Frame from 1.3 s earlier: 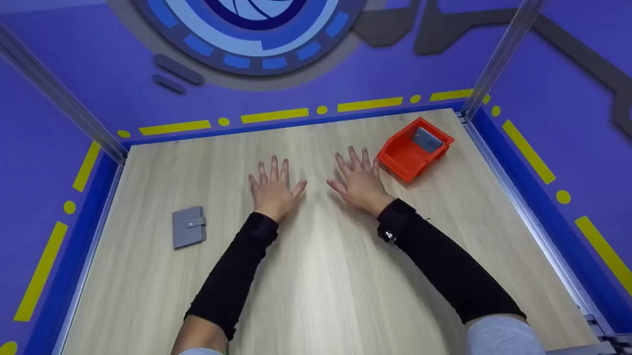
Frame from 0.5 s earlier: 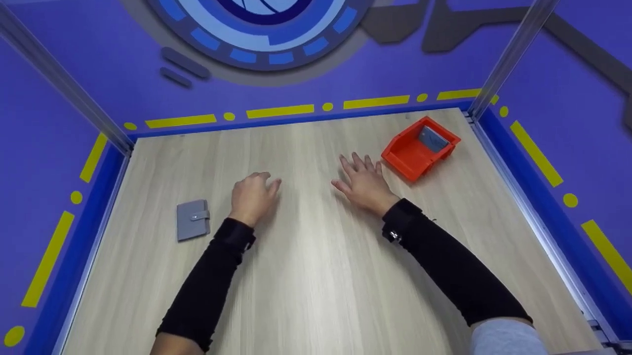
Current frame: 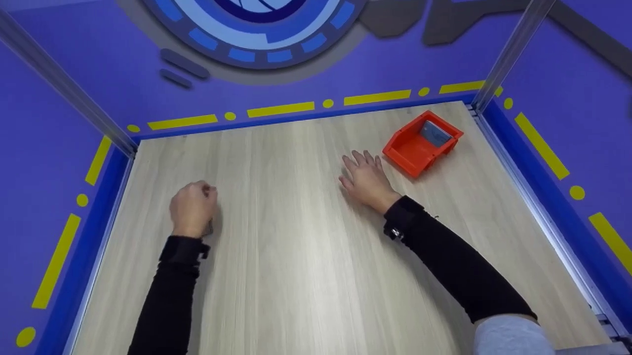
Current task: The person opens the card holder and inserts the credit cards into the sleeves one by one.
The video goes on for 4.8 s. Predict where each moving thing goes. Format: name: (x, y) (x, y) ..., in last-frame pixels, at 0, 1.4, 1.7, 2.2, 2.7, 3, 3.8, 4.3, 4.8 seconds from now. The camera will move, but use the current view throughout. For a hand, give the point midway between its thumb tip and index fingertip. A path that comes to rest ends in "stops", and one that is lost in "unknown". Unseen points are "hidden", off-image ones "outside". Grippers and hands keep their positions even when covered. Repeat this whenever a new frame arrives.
gray card holder: hidden (204, 211) (220, 199) (267, 175) (309, 168) (318, 171) (324, 168) (323, 169) (316, 171)
left hand: (217, 193) (201, 205) (215, 192) (257, 171) (302, 167) (314, 169) (326, 169) (323, 170) (311, 169)
right hand: (346, 171) (354, 175) (354, 175) (343, 176) (325, 181) (328, 180) (336, 179) (338, 179) (348, 178)

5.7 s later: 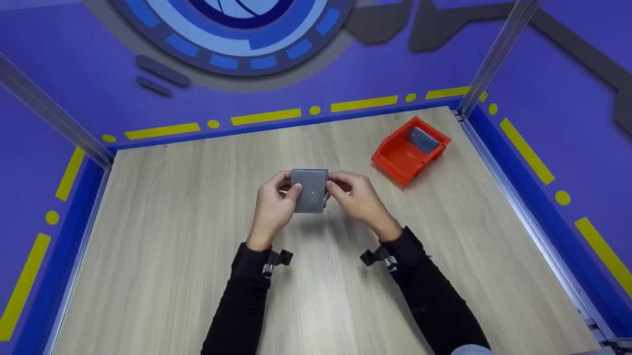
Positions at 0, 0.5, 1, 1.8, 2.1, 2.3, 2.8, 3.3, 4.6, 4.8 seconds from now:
gray card holder: (309, 190) (310, 196) (311, 195) (314, 187) (314, 189) (318, 190) (319, 194) (315, 197) (313, 212) (314, 213)
left hand: (303, 185) (304, 187) (305, 185) (312, 185) (317, 193) (316, 196) (306, 199) (295, 197) (287, 213) (287, 213)
right hand: (329, 185) (325, 196) (326, 194) (327, 186) (326, 189) (328, 189) (336, 187) (340, 188) (341, 204) (341, 204)

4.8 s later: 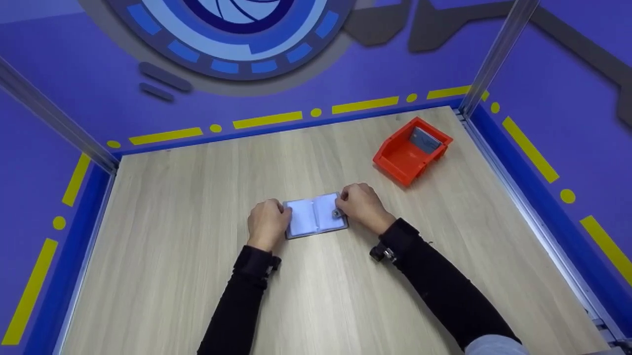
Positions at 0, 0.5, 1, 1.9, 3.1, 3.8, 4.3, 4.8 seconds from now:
right hand: (343, 206) (340, 203) (340, 205) (336, 202) (328, 200) (309, 202) (305, 203) (325, 185)

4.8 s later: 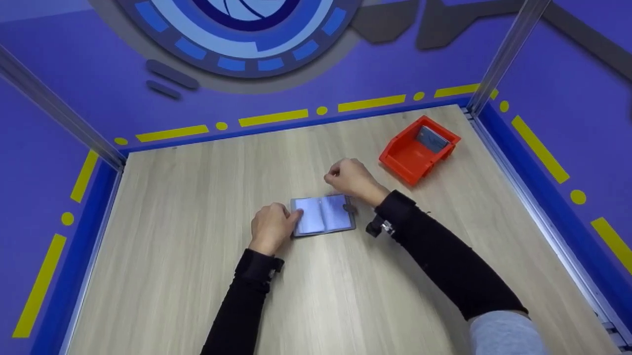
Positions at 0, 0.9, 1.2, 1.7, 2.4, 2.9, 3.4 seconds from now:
right hand: (331, 184) (404, 136) (428, 133) (440, 131) (442, 128) (443, 131) (440, 124)

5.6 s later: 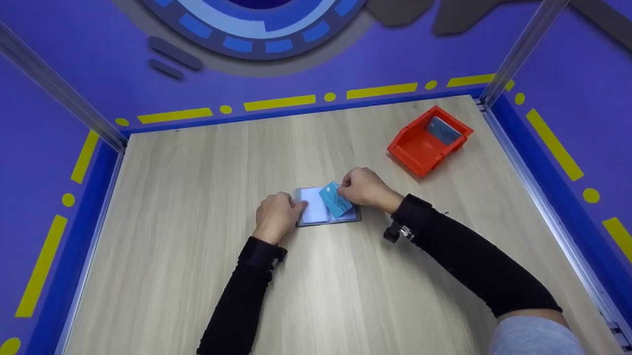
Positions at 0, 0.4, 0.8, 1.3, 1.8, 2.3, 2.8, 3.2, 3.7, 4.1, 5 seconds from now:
teal credit card: (335, 199) (333, 200) (329, 201) (325, 202) (322, 204) (318, 205) stops
right hand: (348, 197) (346, 198) (344, 199) (341, 202) (341, 202) (337, 203) (334, 207) (332, 205) (345, 187) (350, 194) (351, 192)

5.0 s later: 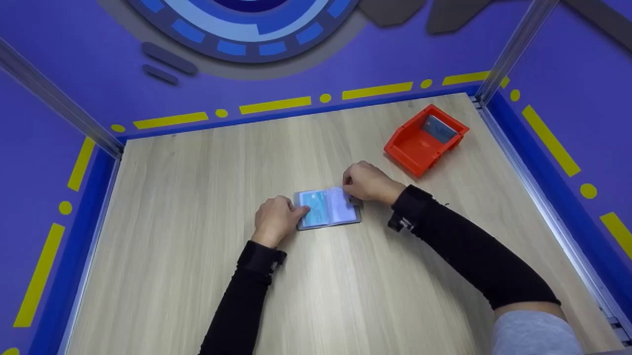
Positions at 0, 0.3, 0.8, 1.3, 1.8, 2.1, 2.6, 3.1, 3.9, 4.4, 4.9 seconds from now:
right hand: (349, 193) (345, 191) (334, 189) (323, 192) (322, 196) (329, 188) (365, 147) (426, 120) (452, 126) stops

